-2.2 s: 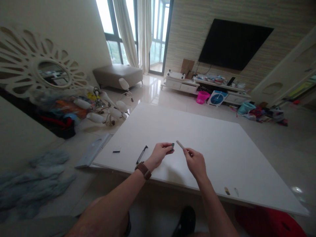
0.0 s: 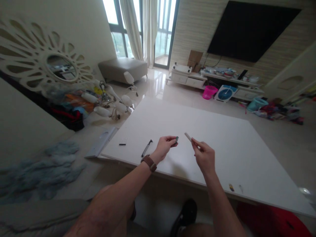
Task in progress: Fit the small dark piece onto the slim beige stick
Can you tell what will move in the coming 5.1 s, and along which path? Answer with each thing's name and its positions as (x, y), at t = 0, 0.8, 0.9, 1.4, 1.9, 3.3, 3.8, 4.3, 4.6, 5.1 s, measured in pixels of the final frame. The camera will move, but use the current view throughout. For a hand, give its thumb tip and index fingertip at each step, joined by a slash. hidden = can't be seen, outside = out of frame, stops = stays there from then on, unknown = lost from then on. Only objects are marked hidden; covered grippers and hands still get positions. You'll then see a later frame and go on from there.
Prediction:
slim beige stick: (190, 139) (187, 141) (187, 141) (179, 144) (185, 141) (182, 142) (186, 139) (181, 141) (181, 141) (187, 141)
left hand: (178, 139)/(178, 139) (176, 140)/(178, 139) (176, 140)/(178, 139) (176, 142)/(178, 139) (177, 141)/(179, 140) (177, 141)/(174, 138) (178, 141)/(174, 138) (178, 142)/(174, 137) (178, 141)/(174, 137) (176, 140)/(171, 136)
right hand: (190, 144)/(188, 140) (189, 145)/(187, 141) (188, 145)/(187, 141) (182, 147)/(179, 144) (188, 145)/(186, 141) (185, 144)/(184, 142) (186, 143)/(185, 141) (185, 144)/(184, 142) (185, 143)/(184, 142) (188, 144)/(187, 143)

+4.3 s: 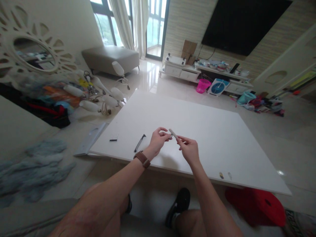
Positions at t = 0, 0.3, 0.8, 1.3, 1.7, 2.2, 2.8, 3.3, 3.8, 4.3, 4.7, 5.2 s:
slim beige stick: (174, 135) (174, 135) (180, 135) (179, 131) (177, 134) (171, 138) (179, 148) (170, 151) (170, 144) (178, 142) (182, 139) (187, 140)
small dark green razor cartridge: (171, 136) (173, 134) (171, 133) (167, 132) (168, 132) (165, 138) (168, 143) (167, 146) (165, 142) (166, 146) (173, 147) (175, 144)
left hand: (172, 136)/(167, 132) (172, 135)/(167, 132) (170, 134)/(165, 131) (170, 133)/(164, 131) (168, 134)/(163, 131) (168, 138)/(162, 135) (170, 144)/(166, 140) (165, 141)/(162, 140) (165, 137)/(163, 137) (166, 143)/(163, 142) (174, 145)/(172, 145) (176, 148)/(173, 146)
right hand: (178, 137)/(177, 136) (178, 137)/(178, 136) (181, 138)/(181, 137) (182, 137)/(182, 136) (178, 139)/(178, 139) (175, 143)/(174, 142) (182, 152)/(178, 154) (174, 155)/(171, 156) (174, 148)/(170, 149) (178, 146)/(175, 151) (174, 145)/(173, 145) (176, 144)/(175, 144)

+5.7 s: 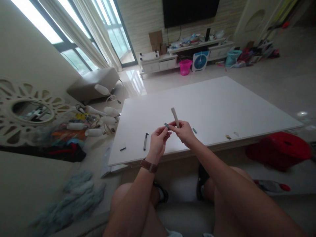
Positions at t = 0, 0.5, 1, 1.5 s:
slim beige stick: (175, 117) (174, 118) (175, 117) (205, 102)
small dark green razor cartridge: (167, 126) (166, 126) (167, 125) (193, 110)
left hand: (169, 128)/(167, 128) (167, 127)/(166, 128) (168, 127)/(168, 128) (162, 126)/(164, 127)
right hand: (167, 126)/(167, 127) (167, 126)/(168, 127) (168, 127)/(168, 127) (193, 109)/(195, 109)

